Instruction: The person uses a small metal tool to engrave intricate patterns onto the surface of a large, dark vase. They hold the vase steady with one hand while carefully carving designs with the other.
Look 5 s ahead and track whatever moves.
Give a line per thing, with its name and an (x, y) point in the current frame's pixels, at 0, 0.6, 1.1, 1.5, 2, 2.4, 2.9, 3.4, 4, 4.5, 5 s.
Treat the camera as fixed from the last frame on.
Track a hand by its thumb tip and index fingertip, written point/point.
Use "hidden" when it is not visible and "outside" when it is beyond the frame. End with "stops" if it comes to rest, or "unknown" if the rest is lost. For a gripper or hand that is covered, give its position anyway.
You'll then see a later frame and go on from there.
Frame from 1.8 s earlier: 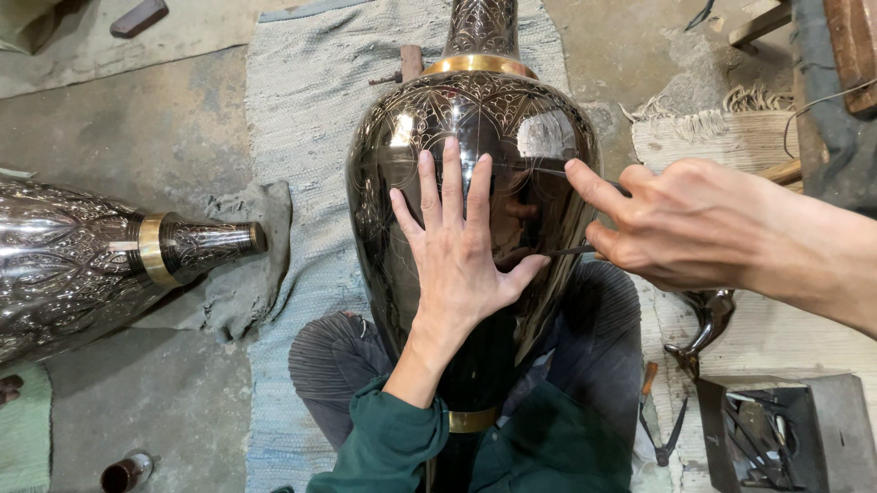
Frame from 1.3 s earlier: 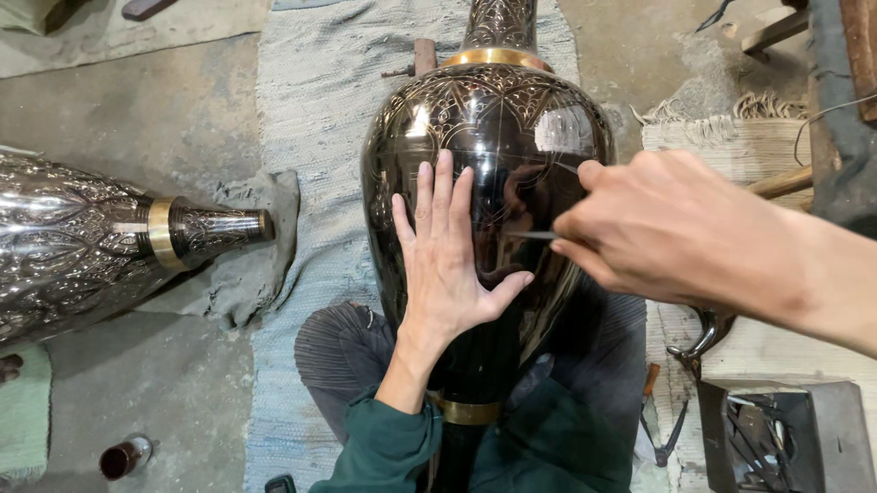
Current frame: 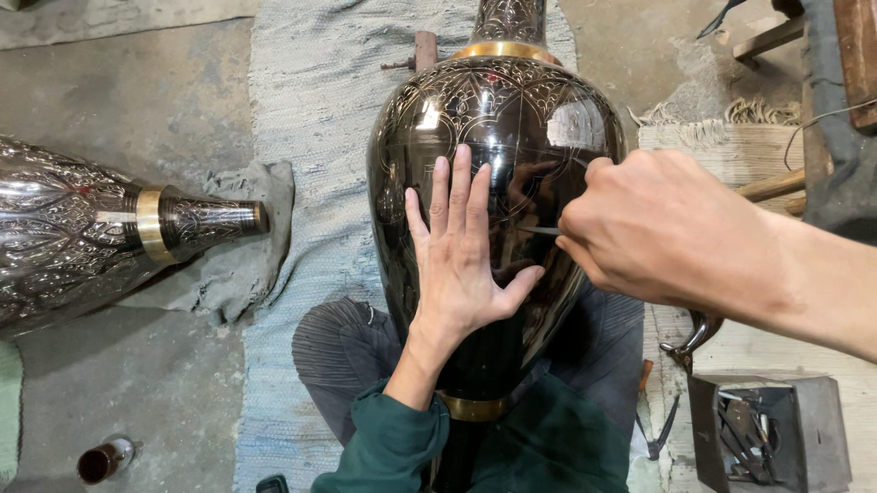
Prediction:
large dark engraved vase with brass bands: (493, 215) (501, 207) (509, 207) (505, 228) (505, 228) (505, 228) (493, 217) stops
dark metal divider compass: (586, 208) (636, 206) (644, 211) (603, 175) (635, 146) (583, 161) (591, 204) (584, 205) (608, 212) (602, 210) (612, 215)
left hand: (537, 271)/(481, 164) (536, 269)/(498, 162) (566, 263)/(520, 148) (596, 182)/(595, 183) (605, 161)/(615, 143) (576, 181)/(581, 145) (459, 324)/(379, 257) stops
right hand: (564, 236)/(619, 238) (677, 207)/(702, 196) (646, 215)/(647, 194) (582, 186)/(602, 126) (617, 104)/(585, 55) (604, 157)/(600, 137) (558, 250)/(592, 230) (544, 236)/(587, 230) (625, 240)/(629, 217) (582, 245)/(607, 166) (601, 261)/(604, 171)

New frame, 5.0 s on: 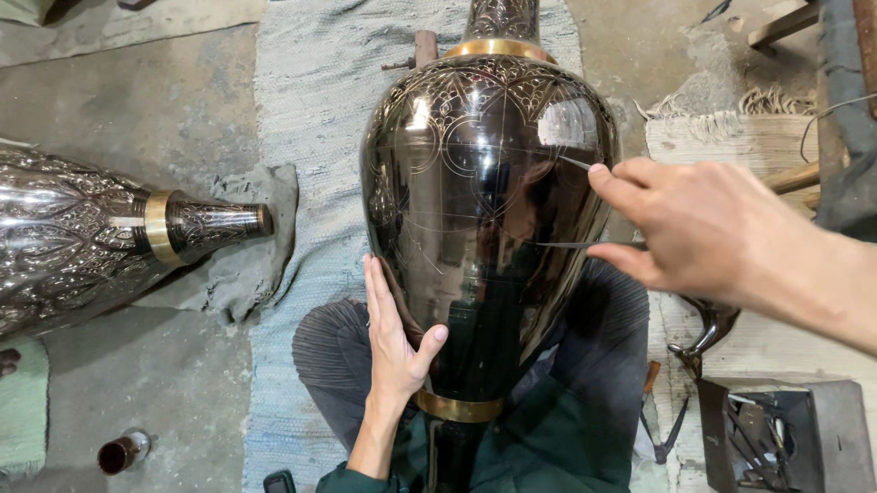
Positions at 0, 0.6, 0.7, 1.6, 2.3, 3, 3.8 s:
dark metal divider compass: (603, 211) (634, 199) (635, 197) (679, 155) (680, 135) (708, 187) (684, 172)
left hand: (448, 326)/(369, 260) (446, 325)/(367, 259) (447, 325)/(368, 259) (436, 326)/(366, 256) (374, 285)/(377, 243) (541, 262)/(531, 222) (562, 240)/(581, 168)
right hand: (592, 259)/(594, 166) (631, 242)/(598, 159) (631, 237)/(597, 158) (635, 199)/(637, 134) (664, 152)/(655, 137) (660, 211)/(724, 122) (639, 199)/(662, 112)

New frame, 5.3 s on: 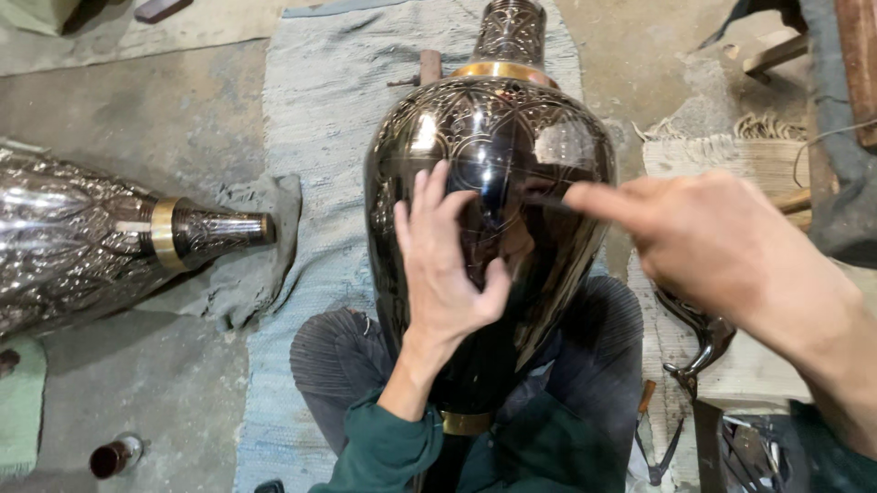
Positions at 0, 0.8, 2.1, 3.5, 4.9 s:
large dark engraved vase with brass bands: (486, 233) (467, 230) (480, 238) (485, 228) (497, 224)
dark metal divider compass: (610, 208) (568, 220) (595, 174) (596, 231) (642, 226)
left hand: (490, 265)/(466, 189) (472, 284)/(435, 205) (587, 184)/(594, 171) (461, 249)/(452, 149) (460, 251)/(451, 151)
right hand: (629, 225)/(576, 186) (537, 249)/(586, 242) (556, 92)/(552, 55) (598, 246)/(611, 228) (633, 263)/(607, 189)

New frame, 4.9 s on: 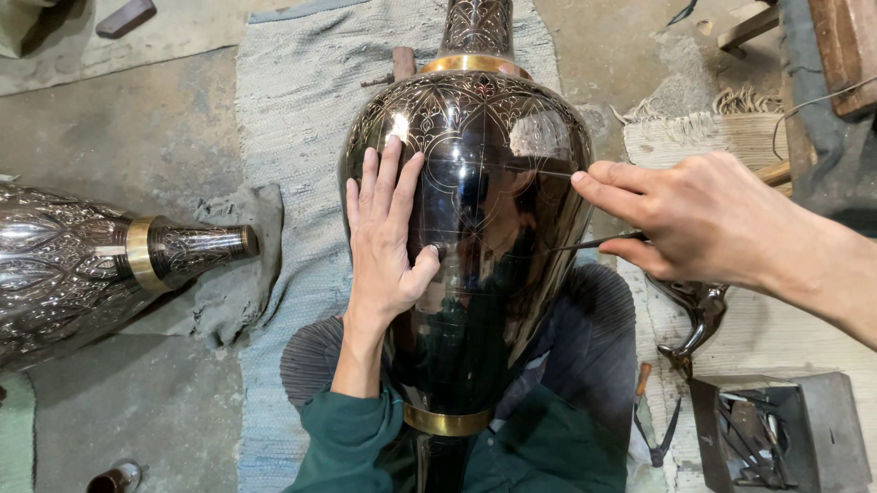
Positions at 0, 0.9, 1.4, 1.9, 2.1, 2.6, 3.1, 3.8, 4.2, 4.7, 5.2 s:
large dark engraved vase with brass bands: (463, 229) (459, 237) (454, 237) (450, 236) (445, 238) (437, 237) (440, 233) stops
dark metal divider compass: (617, 216) (596, 218) (589, 219) (578, 218) (576, 220) (576, 218) (555, 212) (554, 216) (557, 216) (553, 213) (550, 212)
left hand: (435, 255)/(417, 154) (488, 288)/(495, 230) (532, 264)/(533, 252) (526, 264)/(528, 251) (527, 265)/(528, 252) (476, 282)/(436, 198) (486, 284)/(453, 199) (507, 265)/(500, 238) (512, 262)/(503, 240) (500, 262)/(485, 217) (504, 268)/(473, 204)
right hand: (610, 255)/(580, 181) (583, 270)/(574, 177) (565, 265)/(574, 171) (554, 265)/(570, 178) (548, 270)/(561, 174) (548, 257)/(584, 181) (516, 253)/(577, 184) (529, 254)/(578, 181) (527, 254)/(580, 183) (531, 251)/(578, 176) (522, 248)/(575, 168)

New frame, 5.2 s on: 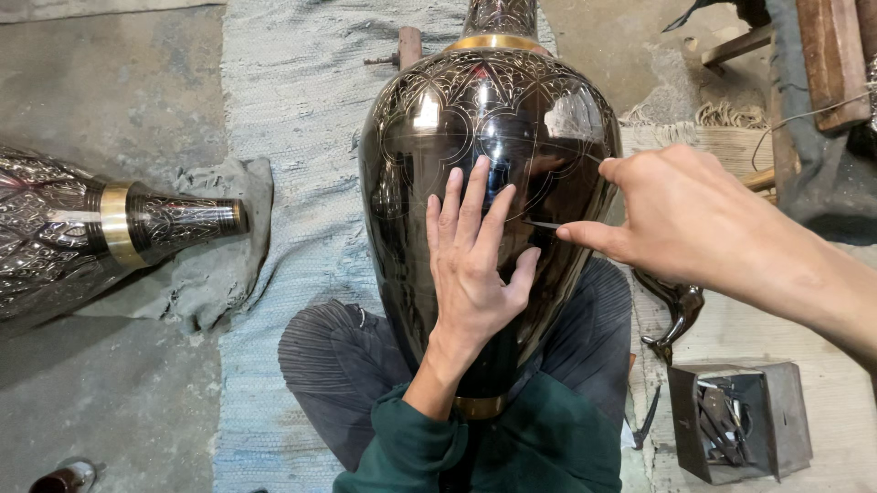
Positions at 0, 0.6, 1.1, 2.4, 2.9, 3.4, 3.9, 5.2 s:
large dark engraved vase with brass bands: (488, 211) (487, 207) (488, 202) (499, 199) (505, 195) (504, 194) (500, 196) (480, 228)
dark metal divider compass: (589, 200) (592, 201) (585, 199) (614, 214) (629, 210) (629, 207) (630, 205) (624, 176)
left hand: (530, 255)/(510, 187) (528, 259)/(505, 182) (496, 253)/(471, 151) (505, 255)/(464, 151) (507, 254)/(463, 151) (508, 252)/(459, 154) (502, 255)/(457, 154) (435, 231)/(355, 170)
right hand: (562, 234)/(614, 159) (575, 238)/(612, 163) (554, 233)/(615, 172) (609, 259)/(604, 171) (624, 251)/(602, 166) (625, 248)/(594, 166) (627, 248)/(590, 167) (606, 165)/(595, 168)

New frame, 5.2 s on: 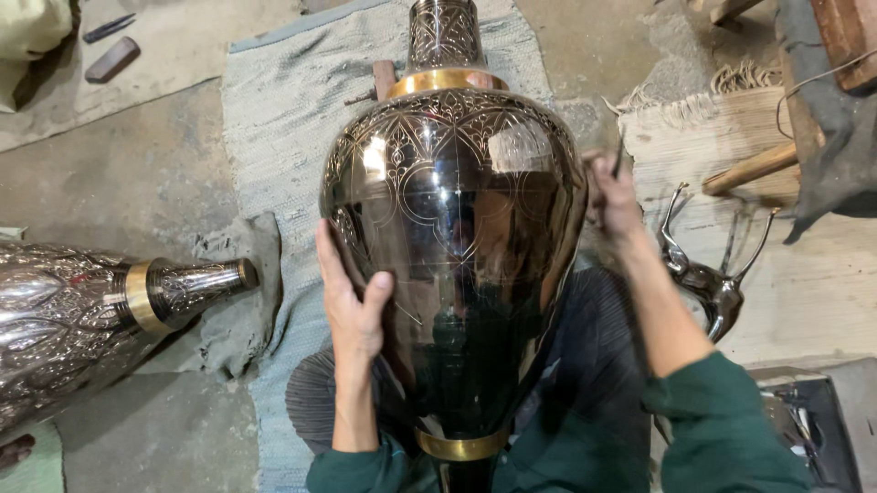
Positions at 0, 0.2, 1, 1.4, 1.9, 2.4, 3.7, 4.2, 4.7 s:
large dark engraved vase with brass bands: (455, 253) (449, 255) (437, 251) stops
dark metal divider compass: (617, 167) (600, 160) (634, 211) (638, 205) (634, 201) (633, 201) (634, 201) (632, 204) (565, 236)
left hand: (388, 274)/(317, 220) (350, 277)/(311, 225) (458, 281)/(439, 258) (529, 276)/(533, 203) (532, 274)/(531, 201) (532, 274)/(533, 200) (534, 273)/(534, 199) (534, 274)/(533, 200) (423, 295)/(377, 225)
right hand: (592, 160)/(586, 162) (590, 159)/(571, 163) (611, 241)/(639, 158) (600, 227)/(631, 156) (598, 223)/(628, 154) (595, 223)/(623, 155) (595, 224)/(626, 157) (596, 223)/(626, 157) (543, 292)/(533, 238)

